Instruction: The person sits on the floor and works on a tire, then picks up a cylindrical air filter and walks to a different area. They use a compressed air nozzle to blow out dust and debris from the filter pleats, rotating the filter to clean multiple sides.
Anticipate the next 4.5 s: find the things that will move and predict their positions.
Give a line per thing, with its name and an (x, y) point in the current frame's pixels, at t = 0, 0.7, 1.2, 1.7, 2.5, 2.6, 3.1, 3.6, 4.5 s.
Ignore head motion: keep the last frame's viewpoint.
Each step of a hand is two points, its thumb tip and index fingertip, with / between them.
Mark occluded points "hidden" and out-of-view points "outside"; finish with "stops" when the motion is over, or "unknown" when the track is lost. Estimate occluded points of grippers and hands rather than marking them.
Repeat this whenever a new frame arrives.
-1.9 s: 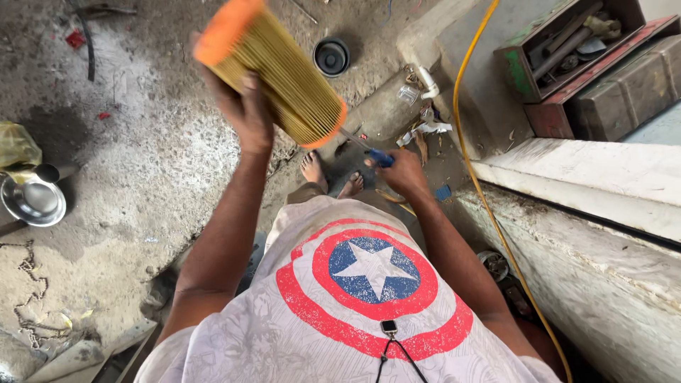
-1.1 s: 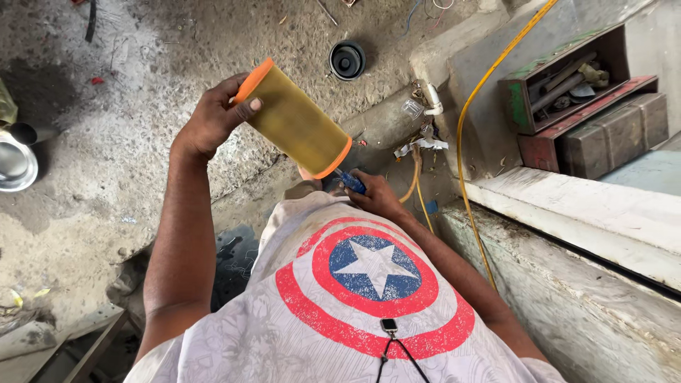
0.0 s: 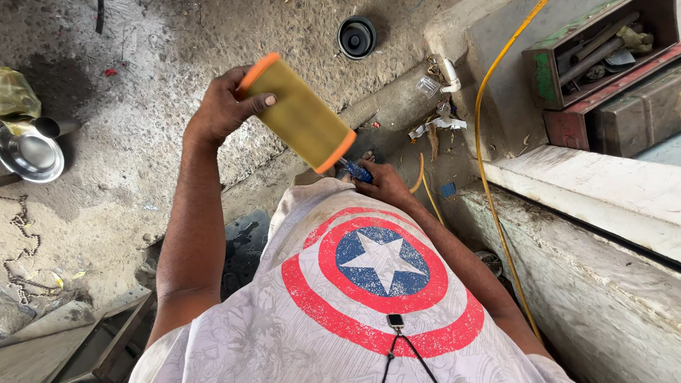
yellow cylindrical air filter with orange ends: (298, 114) (309, 119) (295, 112) (288, 108) (284, 107) (299, 108) (308, 118) (304, 112) (291, 130)
blue air blow gun with metal nozzle: (356, 171) (361, 169) (357, 170) (357, 170) (363, 170) (364, 167) (364, 164) (370, 171) (370, 184)
left hand: (273, 102)/(263, 76) (269, 108)/(269, 77) (271, 105)/(264, 83) (258, 92)/(250, 73) (238, 64)/(238, 87) (254, 75)/(255, 74) (279, 114)/(270, 80) (278, 104)/(265, 89) (258, 113)/(251, 102)
right hand: (355, 184)/(356, 170) (355, 180)/(353, 163) (356, 185)/(354, 172) (356, 187)/(355, 172) (363, 187)/(359, 177) (361, 183)/(358, 171) (362, 179)/(364, 171) (371, 182)/(372, 173) (371, 195)/(377, 189)

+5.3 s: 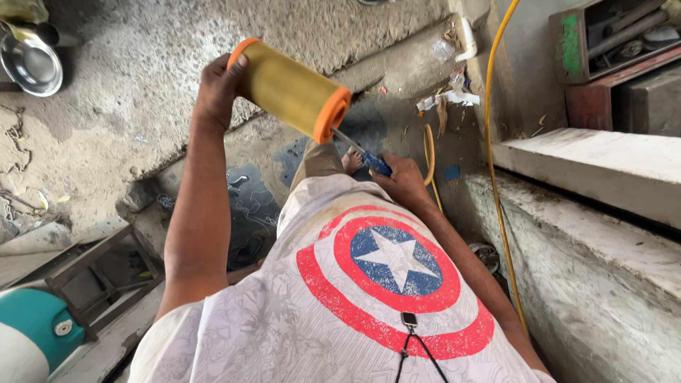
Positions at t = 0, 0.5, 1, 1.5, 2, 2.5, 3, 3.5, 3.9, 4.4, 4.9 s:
yellow cylindrical air filter with orange ends: (288, 89) (313, 103) (266, 65) (332, 65) (304, 51) (312, 49) (302, 48) (299, 49) (286, 48) (276, 52) (294, 49)
blue air blow gun with metal nozzle: (371, 160) (357, 156) (374, 119) (382, 123) (367, 111) (368, 107) (366, 112) (366, 115) (363, 115) (363, 115) (361, 110)
yellow air hose: (430, 157) (418, 164) (436, 135) (430, 129) (424, 124) (418, 118) (415, 122) (412, 126) hidden hidden hidden
left hand: (246, 56)/(253, 59) (284, 88)/(286, 74) (284, 103)/(298, 33) (304, 88)/(304, 21) (244, 6)/(266, 23) (275, 17)/(276, 22) (278, 34)/(268, 18) (273, 35)/(265, 13) (255, 26)/(253, 17) (235, 26)/(234, 32) (260, 40)/(260, 17)
right hand: (372, 172)/(380, 166) (353, 165)/(360, 156) (369, 137)/(382, 129) (362, 122)/(361, 123) (360, 118)/(361, 97) (361, 111)/(363, 96) (359, 119)/(361, 99) (358, 123)/(360, 99) (356, 123)/(358, 102) (355, 125)/(355, 102) (353, 115)/(353, 96)

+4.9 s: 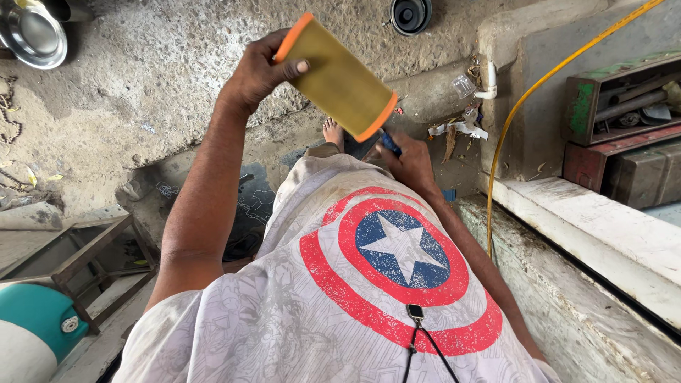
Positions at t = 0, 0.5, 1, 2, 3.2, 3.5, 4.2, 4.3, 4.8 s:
yellow cylindrical air filter with orange ends: (336, 78) (344, 92) (318, 74) (349, 78) (381, 96) (377, 104) (400, 135) (392, 147) (358, 198)
blue air blow gun with metal nozzle: (388, 143) (389, 148) (385, 149) (393, 140) (443, 149) (407, 171) (411, 209) (362, 211) (351, 242)
yellow air hose: hidden hidden hidden hidden (415, 197) (467, 323) (457, 314) (443, 298) (433, 295)
left hand: (307, 70)/(304, 36) (318, 94)/(314, 52) (293, 61)/(285, 38) (312, 65)/(312, 43) (393, 88)/(397, 44) (387, 88)/(397, 66) (412, 118)/(424, 119) (403, 130)/(418, 119) (362, 188)/(371, 180)
right hand: (380, 146)/(382, 127) (378, 150)/(384, 138) (375, 155)/(383, 142) (382, 144)/(386, 136) (425, 150)/(433, 154) (396, 181)/(398, 167) (398, 207)/(405, 201) (362, 223)/(370, 207) (342, 253)/(348, 235)

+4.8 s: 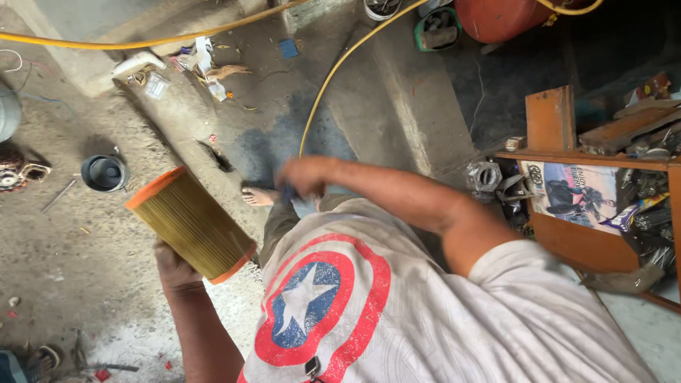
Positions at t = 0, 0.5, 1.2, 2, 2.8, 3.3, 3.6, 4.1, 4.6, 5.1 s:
yellow cylindrical air filter with orange ends: (193, 224) (170, 218) (129, 238) (109, 240) (116, 241) (112, 249) (124, 249) (110, 265) (112, 265) (123, 258)
blue air blow gun with metal nozzle: (287, 189) (279, 173) (225, 164) (204, 157) (214, 172) (209, 176) (221, 195) (213, 192) (208, 178) (209, 174)
yellow air hose: (335, 67) (340, 54) (281, 85) (264, 91) (260, 102) (256, 104) (263, 106) (256, 111) (257, 105) (262, 99)
left hand: (158, 238)/(176, 212) (140, 231)/(144, 211) (102, 249)/(104, 211) (69, 253)/(90, 211) (82, 253)/(100, 214) (76, 266)/(96, 222) (93, 260)/(102, 221) (50, 281)/(95, 230) (52, 279)/(98, 227) (61, 266)/(102, 225)
right hand: (303, 195)/(280, 194) (283, 186)/(277, 179) (229, 190)/(220, 178) (220, 193)/(208, 185) (223, 197)/(207, 190) (216, 211)/(205, 196) (227, 204)/(210, 199) (217, 205)/(203, 201) (222, 207)/(203, 199) (218, 199)/(204, 194)

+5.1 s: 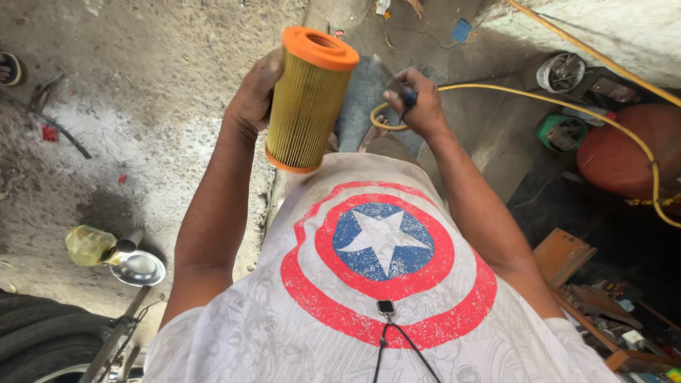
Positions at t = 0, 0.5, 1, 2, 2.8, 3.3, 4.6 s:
yellow cylindrical air filter with orange ends: (310, 100) (305, 102) (295, 95) (196, 93) (297, 136) (307, 164) (287, 197)
blue air blow gun with metal nozzle: (405, 94) (404, 104) (387, 107) outside (317, 12) outside (410, 177)
yellow air hose: (532, 96) (530, 96) (528, 99) (393, 37) (400, 49) (389, 64) (514, 151)
left hand: (280, 62)/(308, 51) (284, 74)/(303, 50) (258, 71)/(291, 38) (173, 86)/(145, 97) (281, 124)/(270, 135) (284, 155)/(273, 163) (243, 219)/(250, 175)
right hand: (388, 118)/(382, 103) (384, 117)/(383, 103) (381, 109)/(374, 96) outside (326, 14)/(335, 7) outside (405, 184)/(403, 175)

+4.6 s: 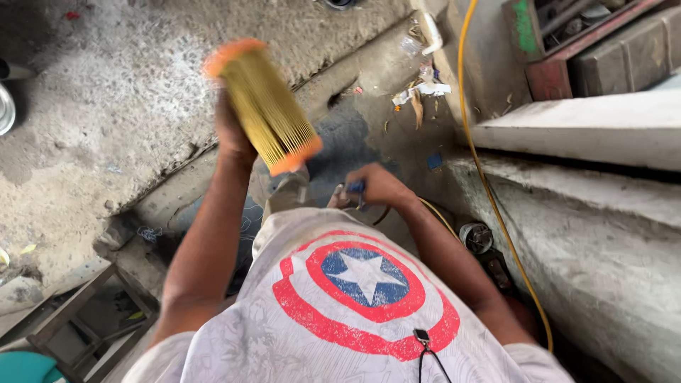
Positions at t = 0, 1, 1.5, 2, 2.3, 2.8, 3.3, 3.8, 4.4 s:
yellow cylindrical air filter with orange ends: (264, 106) (280, 194) (267, 188) (243, 183) (217, 180) (216, 177) (258, 193) (238, 162) (232, 170)
blue air blow gun with metal nozzle: (355, 189) (334, 227) (323, 229) (305, 228) (297, 230) (300, 225) (309, 227) (310, 210) (301, 210)
yellow air hose: (438, 218) (434, 201) (419, 222) (408, 222) (397, 226) (393, 229) (399, 226) (377, 209) (355, 211)
left hand: (218, 82)/(251, 66) (237, 186)/(238, 178) (240, 188)/(232, 170) (216, 172)/(209, 164) (181, 163)/(181, 154) (175, 169)/(177, 153) (228, 198)/(229, 163) (205, 156)/(198, 141) (196, 167)/(193, 158)
right hand: (348, 191)/(351, 185) (331, 238)/(338, 229) (317, 238)/(329, 232) (301, 239)/(314, 233) (292, 242)/(302, 236) (295, 240)/(302, 233) (302, 236)/(313, 229) (305, 225)/(311, 218) (300, 222)/(308, 223)

